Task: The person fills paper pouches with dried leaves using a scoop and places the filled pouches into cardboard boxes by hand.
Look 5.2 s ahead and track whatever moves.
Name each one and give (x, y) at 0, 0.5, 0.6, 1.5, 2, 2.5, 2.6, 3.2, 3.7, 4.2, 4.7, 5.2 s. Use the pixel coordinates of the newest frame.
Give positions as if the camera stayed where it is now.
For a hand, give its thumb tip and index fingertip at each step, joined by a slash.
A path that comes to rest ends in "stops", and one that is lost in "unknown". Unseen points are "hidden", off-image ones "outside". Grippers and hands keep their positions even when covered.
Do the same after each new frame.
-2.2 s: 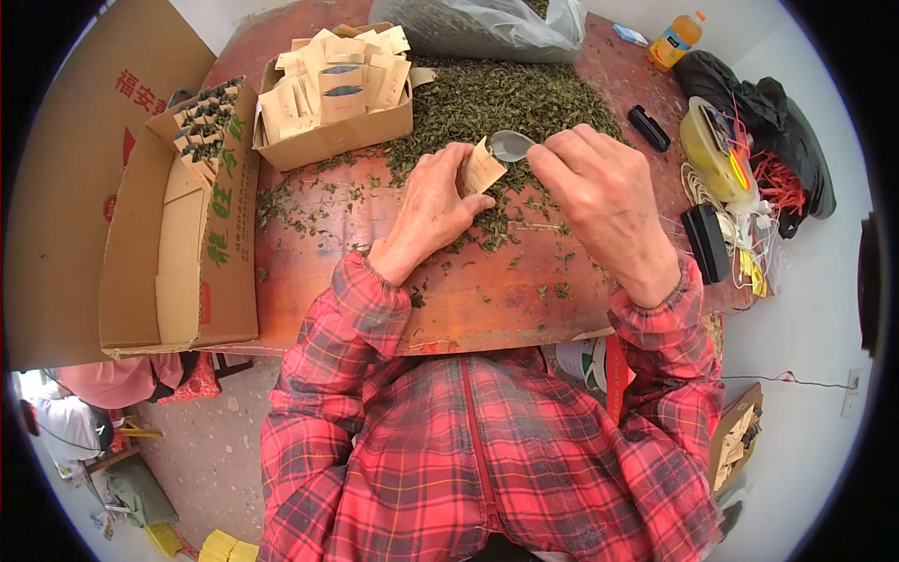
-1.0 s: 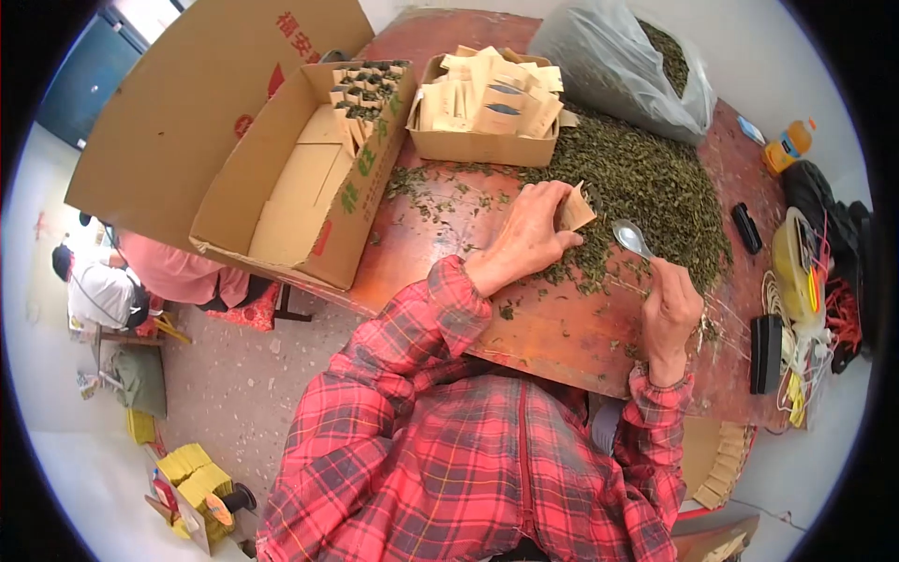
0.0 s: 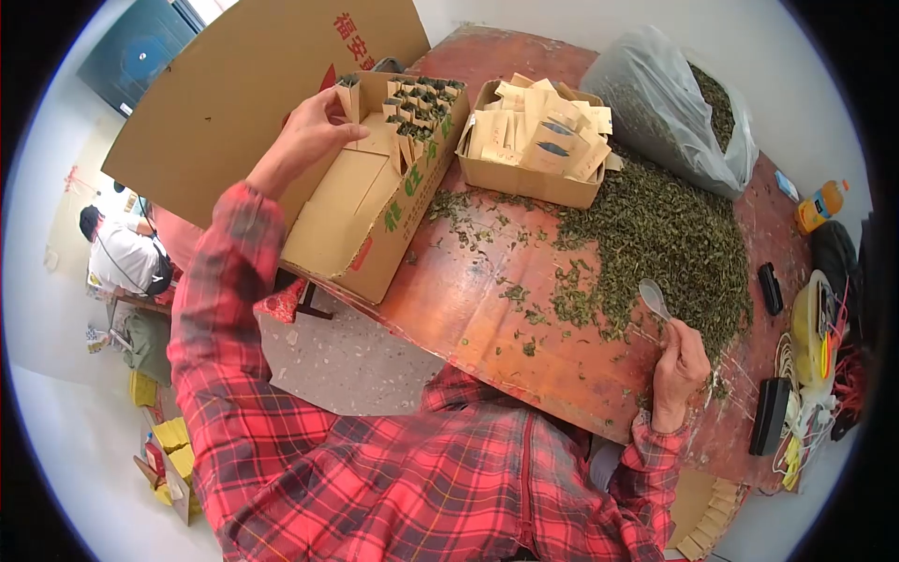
clear plastic spoon: (656, 299) (655, 301) (653, 301) (652, 301) (648, 300) (642, 308) (641, 309) (639, 307) (639, 308) (641, 313) (613, 341) (639, 292)
kraft paper pouch: (350, 98) (365, 100) (368, 99) (376, 100) hidden hidden hidden hidden hidden hidden hidden hidden
kraft paper pouch: (548, 157) (548, 157) (548, 157) (548, 157) (548, 157) (548, 157) (548, 157) (548, 157) (539, 151) (552, 140) (594, 269) (595, 267)
left hand: (366, 131)/(361, 112) (373, 125)/(366, 110) (377, 124)/(369, 110) (387, 117)/(380, 106) (403, 91)/(392, 81) (556, 182)/(511, 136) (560, 181)/(511, 134) (573, 172)/(521, 130) (555, 160)/(522, 130) (564, 148)/(543, 102) (591, 283)/(600, 223) (585, 291)/(590, 245)
right hand: (674, 326)/(673, 320) (673, 326)/(671, 321) (674, 326)/(671, 321) (671, 326)/(669, 320) (669, 325)/(667, 319) (658, 330)/(661, 325) (658, 330)/(660, 326) (655, 329)/(658, 324) (655, 331)/(658, 325) (659, 339)/(663, 334) (643, 349)/(637, 346) (660, 296)/(657, 297)

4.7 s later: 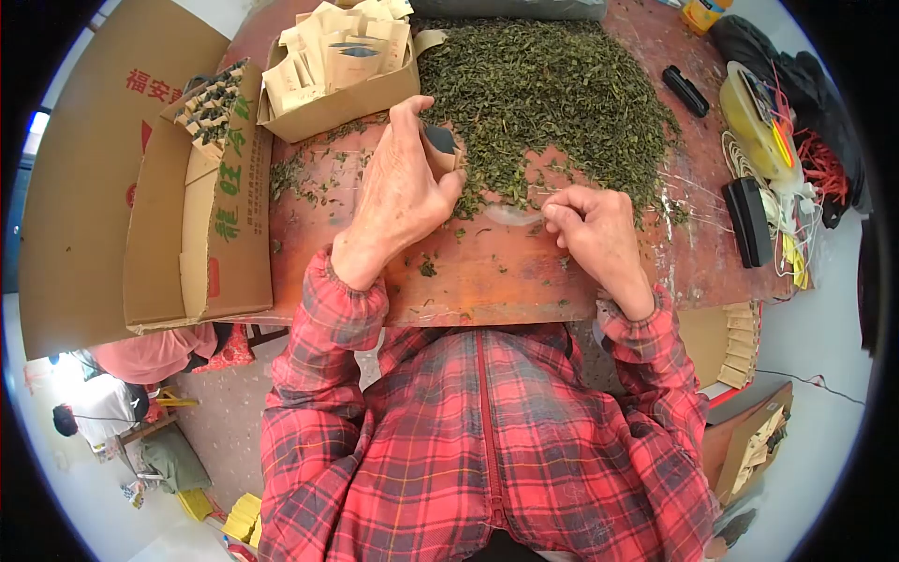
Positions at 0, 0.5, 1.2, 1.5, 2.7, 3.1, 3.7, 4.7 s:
clear plastic spoon: (515, 215) (520, 149) (520, 129) (533, 122) (491, 108) (538, 116) (529, 133) (539, 116)
kraft paper pouch: (440, 150) (446, 148) (461, 140) (464, 137) (474, 135) stops
left hand: (450, 167)/(421, 101) (452, 179)/(430, 129) (472, 167)/(451, 121) (472, 167)/(455, 116) stops
right hand: (555, 208)/(547, 208) (547, 142)/(545, 145) (548, 132)/(545, 127) (563, 129)/(559, 122) (543, 144)/(525, 120) (585, 139)/(573, 127) (556, 130)/(556, 133) (567, 121)/(564, 113)

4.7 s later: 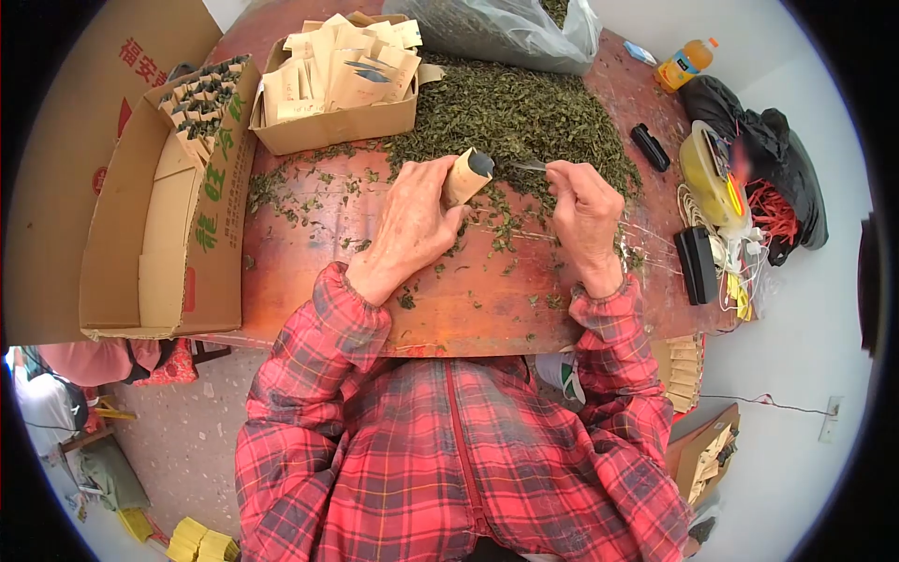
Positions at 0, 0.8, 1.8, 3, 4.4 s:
clear plastic spoon: (528, 166) (527, 168) (507, 157) (515, 209) (495, 170)
left hand: (462, 207)/(457, 157) (460, 209)/(457, 158) (461, 210)/(456, 160) (454, 200)/(440, 157) (464, 205)/(449, 174)
right hand: (552, 174)/(552, 166) (566, 182)/(552, 169) (545, 193)/(535, 169) (549, 210)/(545, 210) (516, 180)/(517, 173)

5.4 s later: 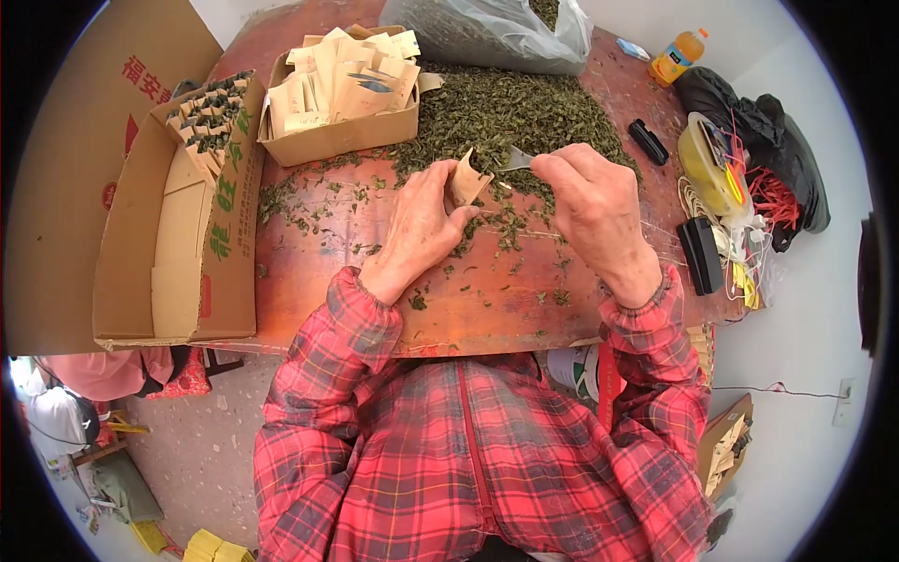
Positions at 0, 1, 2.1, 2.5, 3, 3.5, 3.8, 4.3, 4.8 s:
clear plastic spoon: (514, 159) (505, 152) (522, 171) (522, 181) (524, 186) stops
kraft paper pouch: (469, 178) (469, 177) (449, 181) (444, 182) (308, 210) (150, 160) (157, 146) (166, 137) (182, 128)
left hand: (469, 208)/(457, 167) (472, 206)/(456, 167) (454, 206)/(435, 176) (451, 207)/(428, 181) (332, 261)/(304, 216) (172, 186)/(162, 173) (176, 170)/(164, 165) (182, 153)/(170, 149) (189, 150)/(178, 142)
right hand: (550, 185)/(542, 168) (535, 193)/(525, 167) (564, 201)/(553, 183) (563, 211)/(550, 193) (560, 205)/(556, 197) (558, 204)/(553, 198) stops

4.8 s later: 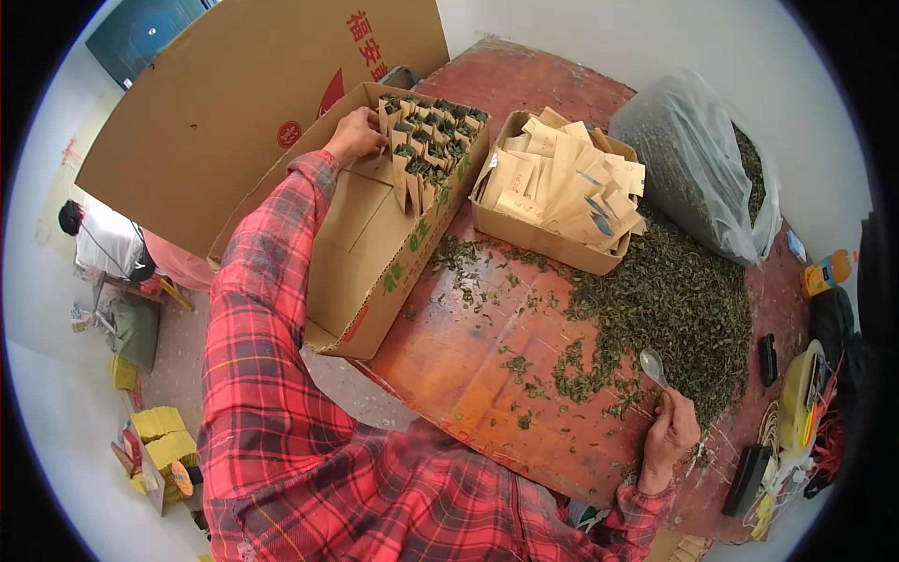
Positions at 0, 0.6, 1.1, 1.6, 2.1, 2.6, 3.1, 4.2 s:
kraft paper pouch: (591, 228) (591, 228) (591, 228) (591, 228) (591, 228) (601, 219) (586, 212) (609, 330)
left hand: (386, 140)/(378, 125) (379, 139)/(378, 124) (403, 101)/(390, 86) (600, 257)/(563, 199) (609, 238)/(578, 188) (603, 229)/(579, 189) (587, 223)/(570, 193) (607, 356)/(607, 317)

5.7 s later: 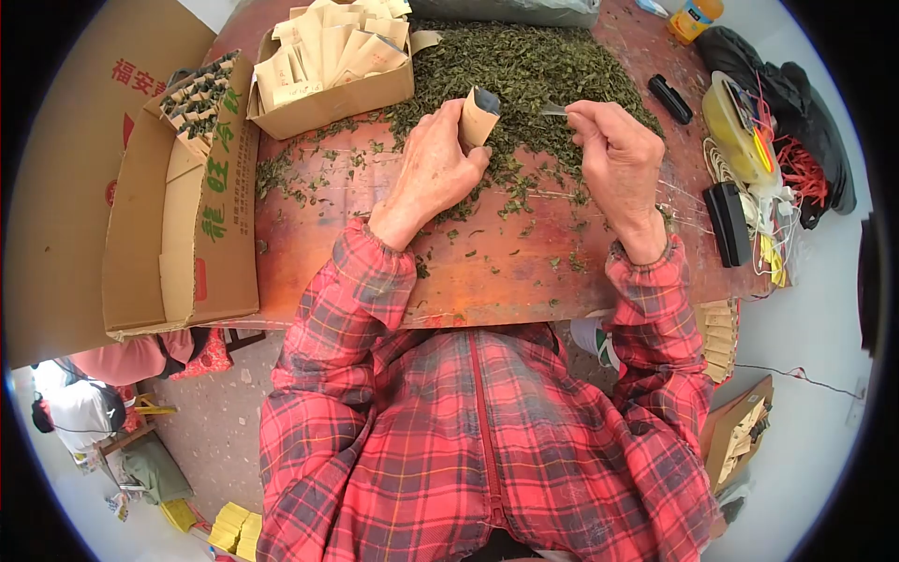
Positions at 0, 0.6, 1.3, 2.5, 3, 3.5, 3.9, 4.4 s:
clear plastic spoon: (548, 110) (532, 105) (527, 94) (535, 130) (553, 120) (550, 102) (537, 101) (529, 98)
kraft paper pouch: (479, 118) (490, 122) (493, 123) (489, 122) (487, 118) (493, 121) stops
left hand: (483, 147)/(464, 117) (487, 152)/(476, 109) (490, 155)/(478, 109) (502, 149)/(481, 122) (494, 145)/(475, 110) (495, 151)/(481, 115) stops
right hand: (573, 116)/(571, 108) (569, 123)/(561, 112) (568, 125)/(564, 114) (560, 135)/(555, 128) (576, 127)/(576, 122) (588, 112)/(586, 104) (583, 120)/(572, 106) (577, 111)/(567, 102)

